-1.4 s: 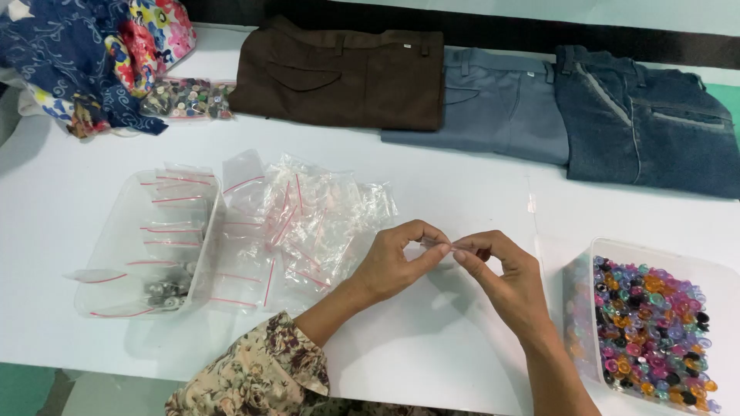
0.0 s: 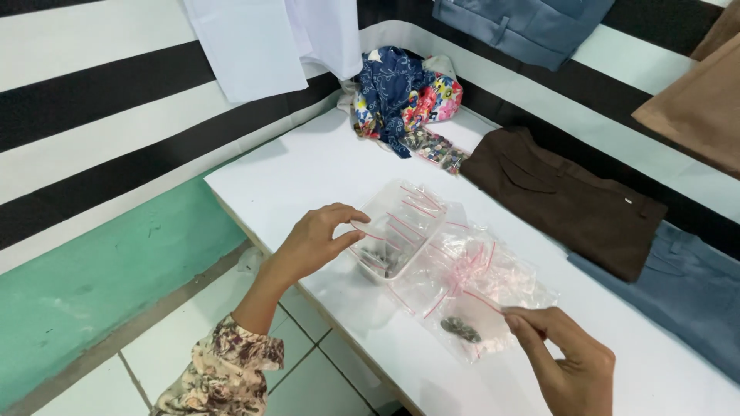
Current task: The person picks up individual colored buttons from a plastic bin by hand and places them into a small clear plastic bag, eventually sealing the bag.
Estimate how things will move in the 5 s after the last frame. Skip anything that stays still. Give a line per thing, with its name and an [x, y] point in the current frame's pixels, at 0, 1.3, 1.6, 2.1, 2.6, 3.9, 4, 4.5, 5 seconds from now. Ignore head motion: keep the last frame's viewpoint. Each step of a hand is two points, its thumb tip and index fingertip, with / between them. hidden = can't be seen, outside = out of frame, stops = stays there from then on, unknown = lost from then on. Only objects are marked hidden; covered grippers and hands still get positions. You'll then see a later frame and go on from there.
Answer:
small clear zip bag of dark buttons: [466, 321] [423, 201] [406, 209] [384, 245] [383, 256] stops
left hand: [363, 234]/[369, 224] [367, 238]/[374, 239] [368, 242]/[376, 245] [366, 230]/[373, 226] [397, 244]/[408, 220] outside outside outside outside
right hand: [510, 322]/[504, 314] [463, 184]/[460, 184] [435, 200]/[433, 197] [404, 246]/[404, 239] [465, 296]/[458, 271] outside outside outside outside

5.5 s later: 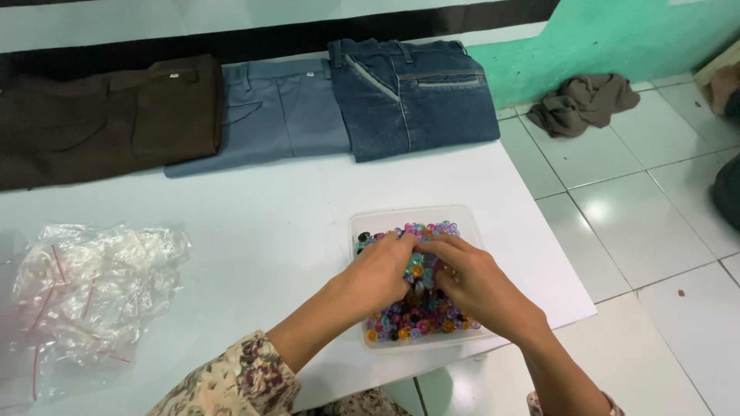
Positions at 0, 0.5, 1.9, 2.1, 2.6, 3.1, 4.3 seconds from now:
left hand: [395, 283]/[407, 248] [405, 313]/[391, 252] [376, 320]/[365, 324] [375, 307]/[371, 307] [388, 294]/[369, 302] [366, 280]/[375, 294] [368, 252]/[389, 251]
right hand: [441, 272]/[417, 244] [449, 260]/[416, 239] [424, 308]/[413, 292] [426, 299]/[416, 288] [429, 276]/[420, 270] [403, 320]/[395, 310] [390, 301]/[391, 296]

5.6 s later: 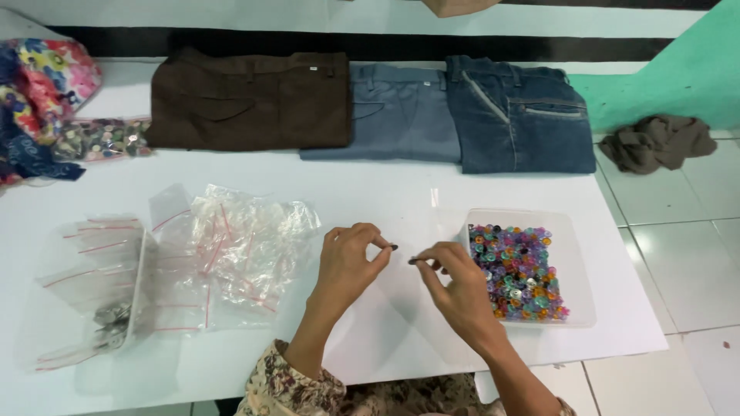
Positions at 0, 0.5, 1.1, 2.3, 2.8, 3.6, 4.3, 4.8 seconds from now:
dark oval metal button: [394, 246] [373, 248] [366, 242] stops
dark oval metal button: [413, 261] [381, 246] stops
dark oval metal button: hidden hidden hidden hidden hidden [506, 250] [428, 250] [365, 263]
dark oval metal button: hidden hidden hidden hidden hidden hidden [506, 259] [379, 263]
left hand: [390, 251]/[385, 251] [367, 251]/[365, 247] [480, 264]/[483, 258] [498, 258]/[488, 258] [497, 250]/[492, 254] [501, 251]/[506, 243] [424, 253]/[422, 250] [360, 266]/[358, 264]
right hand: [417, 264]/[416, 258] [389, 249]/[387, 244] [492, 274]/[485, 268] [505, 262]/[498, 255] [517, 263]/[511, 245] [520, 267]/[508, 260] [512, 265]/[513, 257] [382, 266]/[384, 264]

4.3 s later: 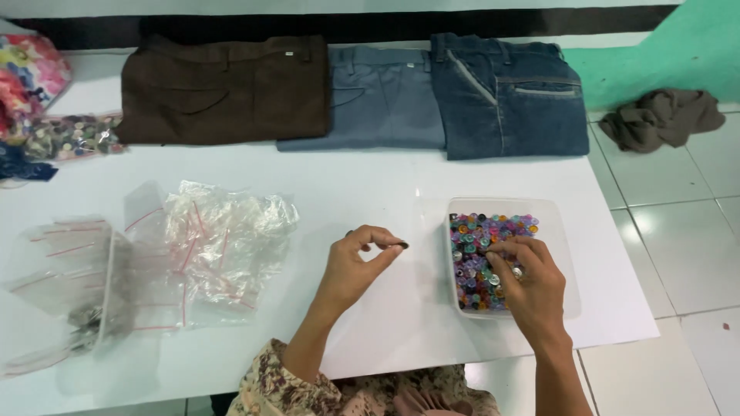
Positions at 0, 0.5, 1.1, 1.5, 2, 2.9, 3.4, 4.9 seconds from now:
dark oval metal button: [404, 245] [344, 258] stops
dark oval metal button: [487, 251] [358, 257] stops
left hand: [398, 249]/[396, 245] [339, 261]/[336, 260] [337, 258]/[333, 254] [389, 260]/[392, 251] [480, 266]/[492, 254] [480, 257]/[492, 247] [478, 252]/[486, 235] [480, 246]/[479, 240]
right hand: [492, 257]/[493, 249] [361, 261]/[363, 259] [359, 263]/[360, 249] [411, 319]/[401, 312] [521, 303]/[517, 272] [515, 281]/[486, 272] [499, 264]/[489, 255] [512, 294]/[481, 285]

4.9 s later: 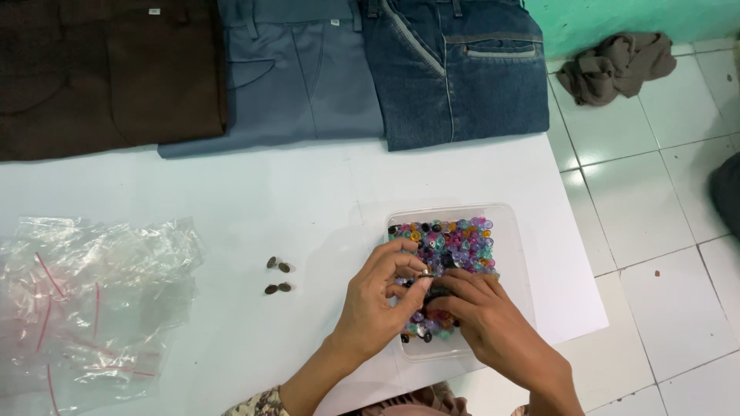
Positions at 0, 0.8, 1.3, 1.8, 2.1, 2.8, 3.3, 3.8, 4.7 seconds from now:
dark oval metal button: [425, 274] [424, 271] [427, 275] [326, 329] [270, 315] [267, 307] [265, 301] stops
dark oval metal button: hidden hidden hidden [374, 332] [293, 309] [284, 297] stops
left hand: [425, 281]/[424, 271] [423, 281]/[424, 271] [423, 286]/[426, 274] [322, 341]/[323, 325] [262, 320]/[260, 312] [264, 322]/[264, 300] [446, 310]/[458, 293] [438, 288]/[447, 277] [438, 292]/[440, 291]
right hand: [466, 316]/[431, 308] [461, 266]/[448, 248] [453, 292]/[444, 282] [377, 346]/[366, 332] [294, 319]/[283, 308] [313, 374]/[295, 357] [465, 315]/[462, 302] [464, 292]/[460, 291] [467, 312]/[461, 304]

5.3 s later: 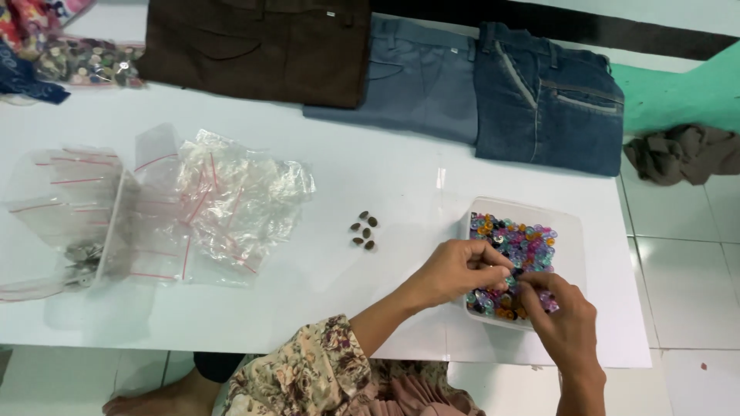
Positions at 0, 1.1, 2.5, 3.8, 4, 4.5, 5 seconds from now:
dark oval metal button: [509, 275] [358, 259] [354, 249] stops
dark oval metal button: [518, 277] [367, 260] stops
small metal button: hidden hidden hidden hidden [492, 229] [478, 248] [474, 244]
left hand: [507, 273]/[510, 269] [354, 263]/[356, 249] [455, 236]/[474, 224] [447, 229]/[475, 221] [453, 232]/[476, 222] [472, 253]/[479, 237] [468, 246]/[480, 235]
right hand: [525, 290]/[522, 282] [368, 265]/[364, 255] [465, 256]/[468, 241] [473, 243]/[476, 238] [495, 233]/[499, 229] [486, 251]/[483, 246] [483, 254]/[489, 251]

